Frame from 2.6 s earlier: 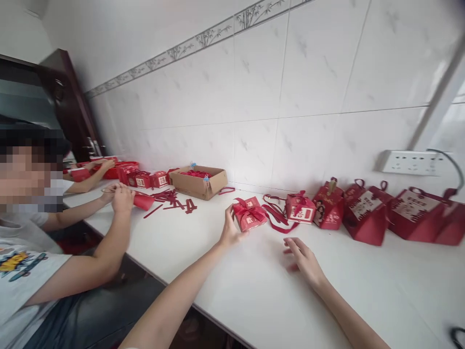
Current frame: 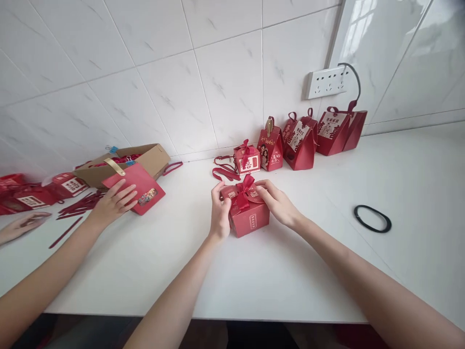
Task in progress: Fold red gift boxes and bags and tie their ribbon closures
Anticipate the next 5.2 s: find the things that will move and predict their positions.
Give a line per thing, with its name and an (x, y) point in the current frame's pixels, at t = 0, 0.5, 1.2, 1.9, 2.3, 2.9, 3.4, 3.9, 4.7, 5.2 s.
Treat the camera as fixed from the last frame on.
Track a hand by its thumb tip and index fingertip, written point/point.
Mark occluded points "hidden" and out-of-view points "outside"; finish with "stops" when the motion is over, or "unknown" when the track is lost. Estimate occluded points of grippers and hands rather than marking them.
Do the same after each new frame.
red gift box with ribbon bow: (247, 209) (243, 212) (242, 215) (245, 214) (244, 215) (244, 202) (243, 198) (246, 194) (249, 197) (245, 200)
left hand: (227, 195)/(223, 183) (223, 186)/(232, 183) (235, 189)/(231, 193) (215, 218)/(218, 227) (246, 180)/(238, 188) (229, 183)/(225, 194) (226, 185)/(225, 196) (228, 187)/(228, 196) (239, 192)/(229, 200) (243, 200)/(232, 177)
right hand: (257, 185)/(253, 190) (262, 181)/(274, 210) (257, 192)/(265, 208) (261, 187)/(276, 200) (260, 185)/(274, 201) (263, 177)/(265, 193) (267, 178)/(257, 186) (267, 177)/(256, 183) (270, 179)/(264, 191) (265, 181)/(258, 193)

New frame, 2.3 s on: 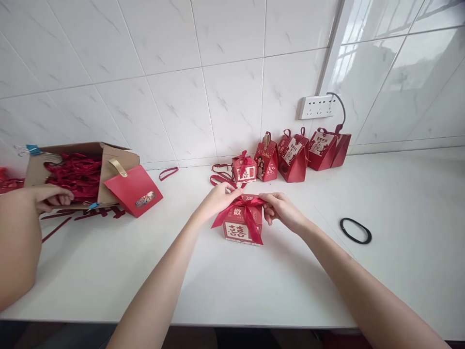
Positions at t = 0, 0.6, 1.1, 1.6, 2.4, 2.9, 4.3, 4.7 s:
red gift box with ribbon bow: (243, 220) (244, 208) (244, 204) (245, 201) (249, 204) (245, 206) (238, 203) (240, 204)
left hand: (245, 188)/(236, 195) (229, 190)/(225, 200) (226, 192)/(224, 202) (228, 194)/(227, 203) (237, 199)/(228, 206) (241, 206)/(231, 185) (242, 204)/(224, 189) (243, 201)/(226, 190)
right hand: (257, 193)/(270, 209) (261, 186)/(262, 201) (264, 187)/(255, 194) (265, 187)/(254, 191) (267, 189)/(261, 199) (262, 190)/(255, 201) (236, 223)/(239, 232) (238, 234)/(244, 241)

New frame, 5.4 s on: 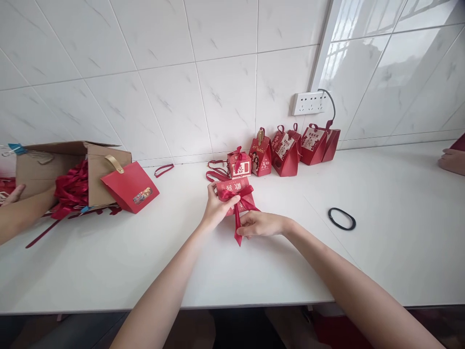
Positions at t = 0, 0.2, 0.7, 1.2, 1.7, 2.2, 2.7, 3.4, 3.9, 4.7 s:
left hand: (239, 195)/(222, 185) (238, 194)/(222, 185) (239, 196)/(223, 183) (228, 190)/(224, 191) (227, 190)/(226, 197) (221, 189)/(220, 198) (227, 191)/(224, 189) (226, 192)/(221, 186) (224, 186)/(223, 189) (220, 186)/(220, 193)
right hand: (236, 233)/(241, 240) (243, 227)/(252, 235) (249, 186)/(255, 194) (250, 185)/(254, 194) (254, 182)/(259, 190) (252, 184)/(257, 192) (253, 183)/(258, 191) (253, 184)/(258, 191) (255, 183)/(260, 191) (256, 181)/(258, 190)

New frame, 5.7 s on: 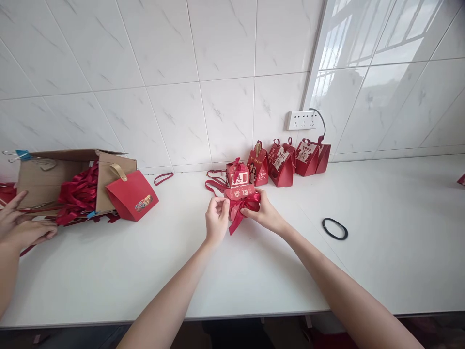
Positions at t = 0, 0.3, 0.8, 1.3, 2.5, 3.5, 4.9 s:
left hand: (229, 199)/(227, 202) (226, 196)/(224, 199) (241, 205)/(222, 190) (240, 205)/(223, 191) unknown
right hand: (242, 210)/(251, 191) (241, 212)/(249, 190) (239, 217)/(245, 190) (251, 193)/(254, 201) (245, 219)/(256, 222) (248, 197)/(253, 202) (251, 194)/(256, 201)

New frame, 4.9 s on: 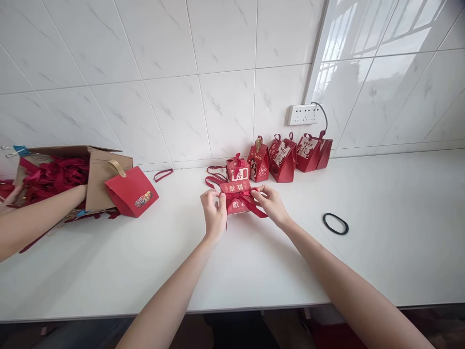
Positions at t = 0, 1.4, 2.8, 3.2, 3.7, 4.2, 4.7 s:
left hand: (222, 194)/(221, 198) (232, 194)/(221, 188) (231, 203)/(224, 209) (220, 188)/(226, 196) (224, 195)/(221, 203) unknown

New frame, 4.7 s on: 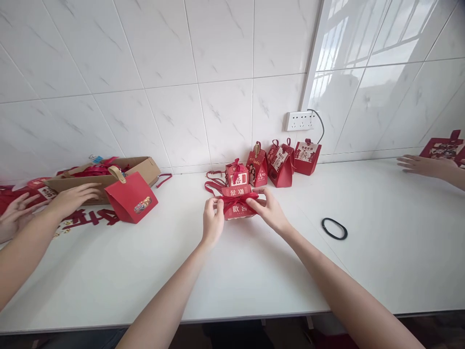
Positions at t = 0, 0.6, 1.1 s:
left hand: (220, 200)/(223, 204) (230, 204)/(223, 195) (227, 208)/(230, 208)
right hand: (248, 199)/(252, 194) (243, 215)/(250, 185) (245, 214)/(252, 185)

